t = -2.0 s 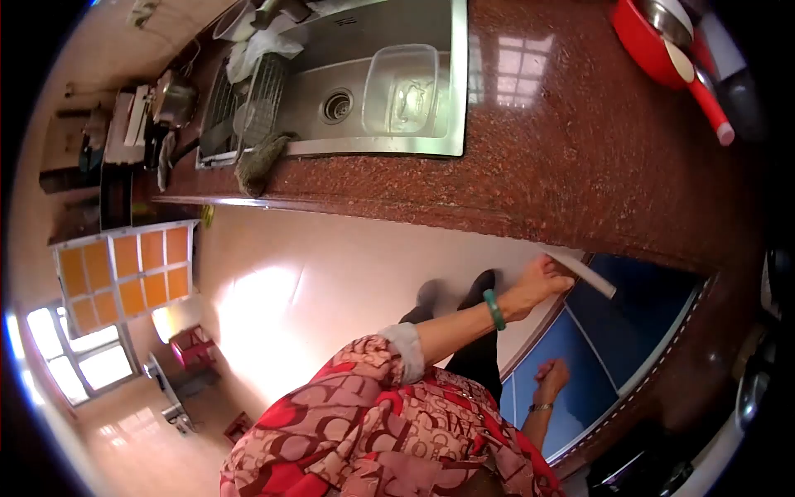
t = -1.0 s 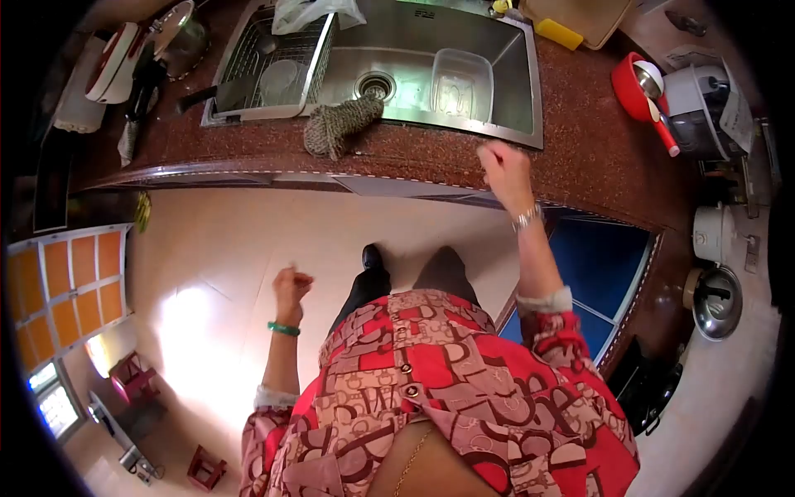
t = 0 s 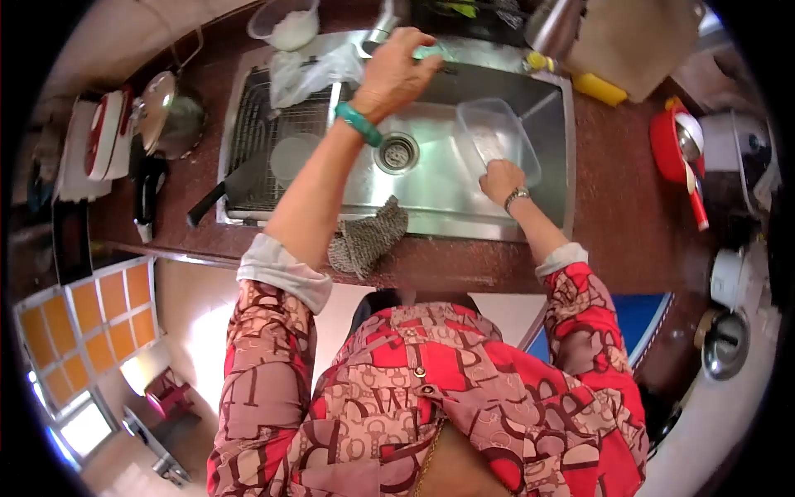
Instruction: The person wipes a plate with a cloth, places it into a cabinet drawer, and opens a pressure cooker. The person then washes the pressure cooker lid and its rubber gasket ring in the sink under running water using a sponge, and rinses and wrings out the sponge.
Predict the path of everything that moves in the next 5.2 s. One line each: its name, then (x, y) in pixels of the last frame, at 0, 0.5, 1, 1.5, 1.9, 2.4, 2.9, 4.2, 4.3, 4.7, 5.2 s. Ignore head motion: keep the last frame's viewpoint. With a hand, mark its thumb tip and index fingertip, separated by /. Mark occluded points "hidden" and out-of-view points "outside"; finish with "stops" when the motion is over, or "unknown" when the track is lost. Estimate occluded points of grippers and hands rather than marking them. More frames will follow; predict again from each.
clear rectangular plastic container: (497, 142) (513, 133) (467, 153) (460, 165) (464, 166) (447, 171) (344, 139) (298, 143) stops
crumpled thin plastic bag: (311, 75) (311, 75) (311, 75) (311, 75) (311, 75) (327, 72) (317, 19) (342, 62) (339, 66) (336, 61) (307, 61)
left hand: (439, 59)/(429, 41) (410, 72)/(409, 60) (401, 69)/(405, 59) (397, 70)/(396, 53) (309, 119)/(299, 107) (292, 88)/(293, 88) outside (298, 38)/(306, 33) (298, 51)/(299, 41) (276, 89)/(275, 82) (246, 132)/(240, 123)
right hand: (487, 176)/(493, 177) (506, 184)/(511, 187) (505, 174)/(501, 183) (513, 181)/(513, 192) (516, 186)/(512, 195) (508, 190)/(506, 206) (397, 150)/(397, 164) (354, 140)/(374, 125) (361, 111)/(382, 102) (340, 64)/(344, 67) (322, 92)/(354, 76)

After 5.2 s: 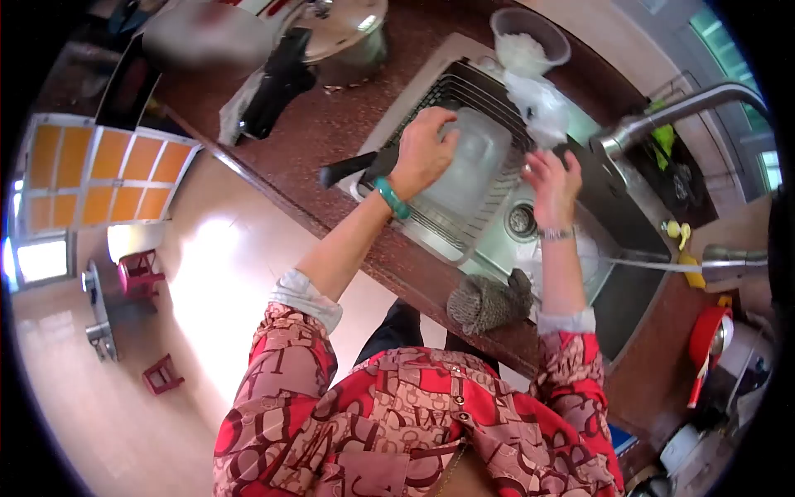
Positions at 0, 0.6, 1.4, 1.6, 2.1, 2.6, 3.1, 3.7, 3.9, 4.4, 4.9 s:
steel pressure cooker pot: (348, 52) (348, 52) (335, 49) (333, 53) (335, 53) (325, 55) (319, 50) (315, 50) (309, 49) (315, 31) (320, 31)
steel pressure cooker lid with black handle: (335, 21) (335, 21) (331, 27) (329, 24) (333, 25) (331, 25) (341, 23) (332, 20) (328, 10) (546, 51) (590, 235)
left hand: (455, 131)/(452, 116) (237, 118)/(266, 122) (250, 102)/(279, 110) (243, 94)/(274, 108) (243, 99)/(274, 111) (254, 101)/(277, 109) (259, 98)/(265, 120) (261, 99)/(265, 121) (259, 100)/(264, 121) (259, 100)/(266, 120) (237, 99)/(237, 100)
right hand: (545, 155)/(565, 153) (353, 118)/(360, 118) (620, 173)/(622, 179) (641, 175)/(643, 178) (295, 88)/(324, 83) (230, 128)/(257, 95) (273, 114)/(294, 107) (268, 111)/(282, 100) (254, 105)/(268, 94) (369, 204)/(384, 205) (514, 294)/(514, 300)

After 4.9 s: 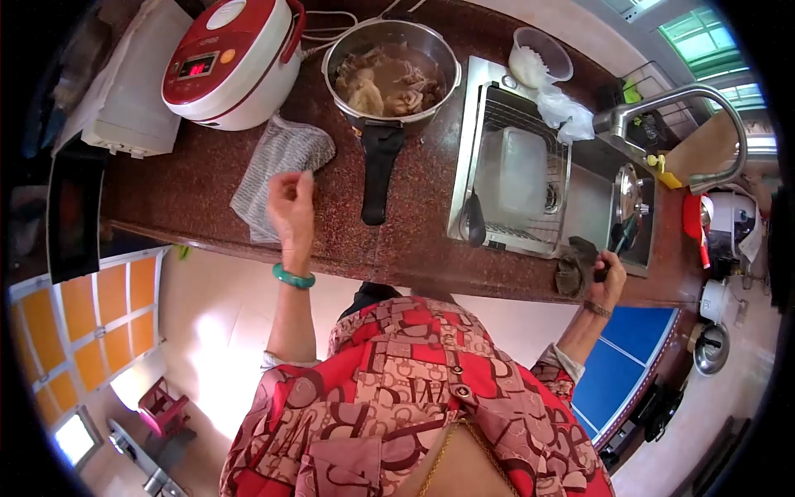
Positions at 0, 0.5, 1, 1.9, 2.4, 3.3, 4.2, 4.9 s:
steel pressure cooker lid with black handle: (627, 195) (602, 196) (593, 192) (574, 178) (576, 178) (610, 197) (614, 201) (637, 218)
light gray striped cloth: (278, 171) (277, 167) (212, 174) (219, 182) stops
left hand: (307, 174)/(300, 176) (284, 180)/(266, 168) (225, 167)/(195, 168) (307, 168)/(304, 170) (310, 168)/(306, 171) (395, 179)/(371, 156) (377, 182)/(356, 162) (651, 173)/(650, 158)
right hand: (606, 251)/(607, 254) (603, 242)/(604, 245) (595, 231)/(598, 235) (581, 225)/(581, 229) (583, 226)/(583, 230) (613, 249)/(613, 252) (612, 254)/(609, 257) (627, 272)/(627, 269)

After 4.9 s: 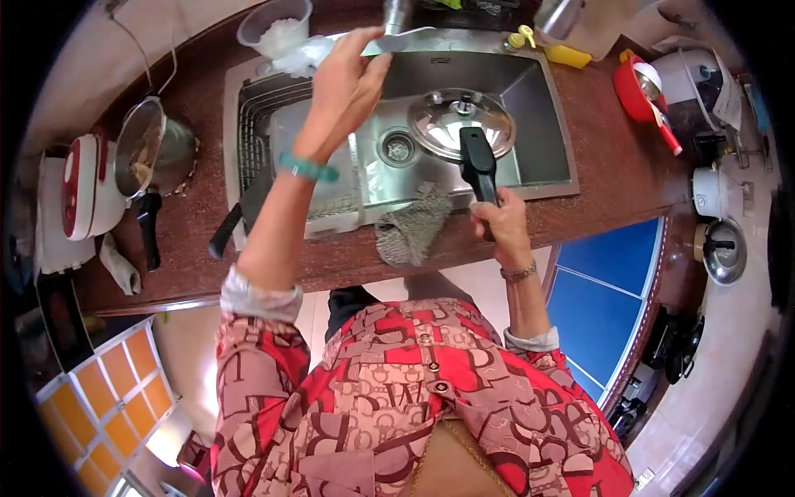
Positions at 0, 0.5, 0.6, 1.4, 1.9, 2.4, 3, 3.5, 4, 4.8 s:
steel pressure cooker lid with black handle: (461, 124) (485, 123) (489, 123) (491, 123) (493, 122) (499, 135) (503, 132) (534, 141) (566, 125) (511, 106)
yellowish rubber gasket ring: hidden hidden hidden (476, 121) (479, 119) (487, 133) (490, 132) (465, 111) (492, 110) (490, 127)
left hand: (386, 55)/(380, 38) (450, 45)/(444, 33) (449, 48)/(444, 37) (455, 127)/(450, 125) (506, 140)/(500, 140) (521, 146)/(517, 149) (523, 140)/(514, 144) (472, 76)/(467, 88) (477, 84)/(467, 94) (436, 40)/(423, 21)
right hand: (476, 207)/(481, 202) (503, 209)/(508, 205) (505, 207)/(510, 204) (529, 188)/(510, 182) (529, 207)/(507, 200) (527, 212)/(510, 208) (532, 214)/(515, 209) (550, 210)/(537, 205) (575, 222)/(559, 211) (553, 193)/(523, 182)

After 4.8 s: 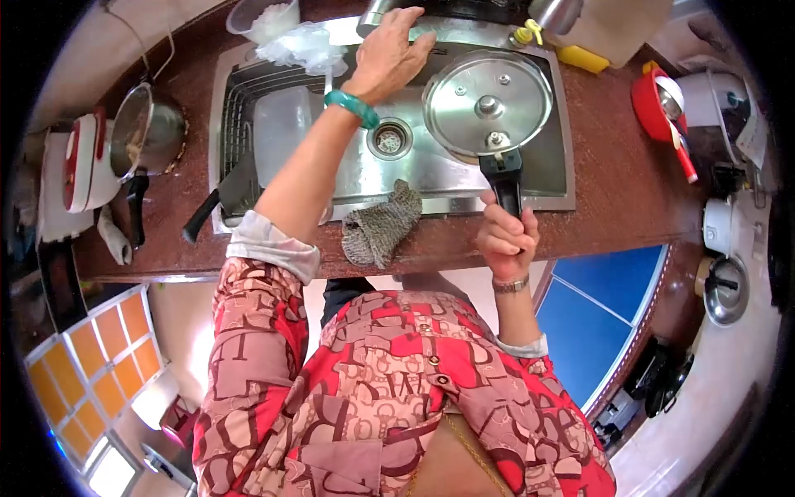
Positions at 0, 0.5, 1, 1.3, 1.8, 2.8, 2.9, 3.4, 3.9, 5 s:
steel pressure cooker lid with black handle: (488, 106) (508, 104) (504, 105) (497, 99) (502, 101) (517, 113) (516, 112) (502, 109) (507, 107) (465, 85)
left hand: (407, 28)/(396, 7) (410, 37)/(402, 36) (409, 37)/(406, 38) (411, 39)/(407, 38) (410, 44)/(402, 37) (478, 142)/(462, 117) (483, 143)/(469, 114) (462, 113)/(461, 115) (523, 144)/(520, 119) (469, 147)/(466, 142)
right hand: (526, 209)/(491, 194) (521, 177)/(503, 165) (513, 192)/(498, 181) (504, 201)/(489, 187) (507, 208)/(491, 197) (513, 212)/(500, 201) (511, 216)/(498, 203) (511, 215)/(498, 196) (490, 201)/(488, 204) (551, 99)/(537, 103)

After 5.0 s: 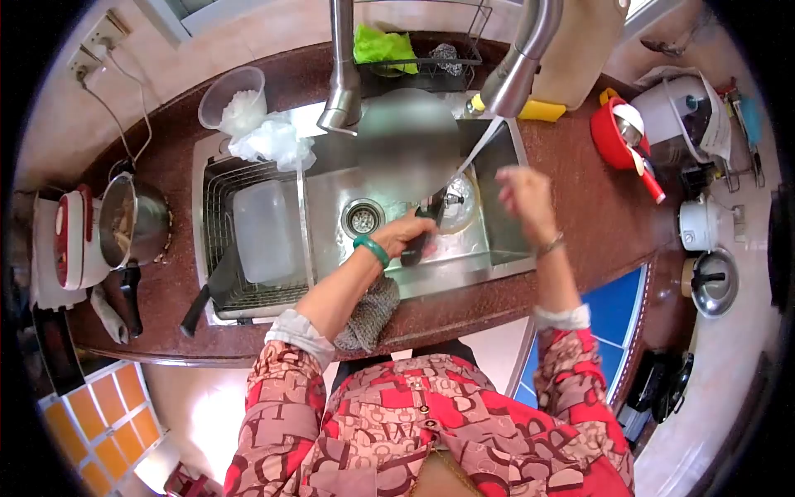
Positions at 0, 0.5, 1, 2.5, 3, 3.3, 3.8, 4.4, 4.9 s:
steel pressure cooker lid with black handle: (429, 168) (430, 187) (463, 169) (462, 186) (461, 188) (454, 191) (445, 200) (448, 201) (454, 202)
green sponge cloth: (384, 48) (377, 49) (470, 61) (447, 159) (459, 220) (451, 210) (458, 194) (448, 187) (444, 165)
left hand: (438, 229)/(435, 223) (440, 228)/(427, 222) (464, 204)/(447, 172) (459, 220)/(443, 190) (439, 208)/(436, 211) (447, 222)/(428, 221) (420, 248)/(411, 225) (405, 239)/(409, 218) (407, 232)/(416, 214)
right hand: (510, 173)/(498, 179) (384, 53)/(380, 38) (488, 54)/(479, 49) (448, 143)/(451, 142) (467, 215)/(467, 213) (458, 213)/(459, 206) (466, 194)/(455, 180) (463, 192)/(450, 185) (453, 170)/(445, 163)

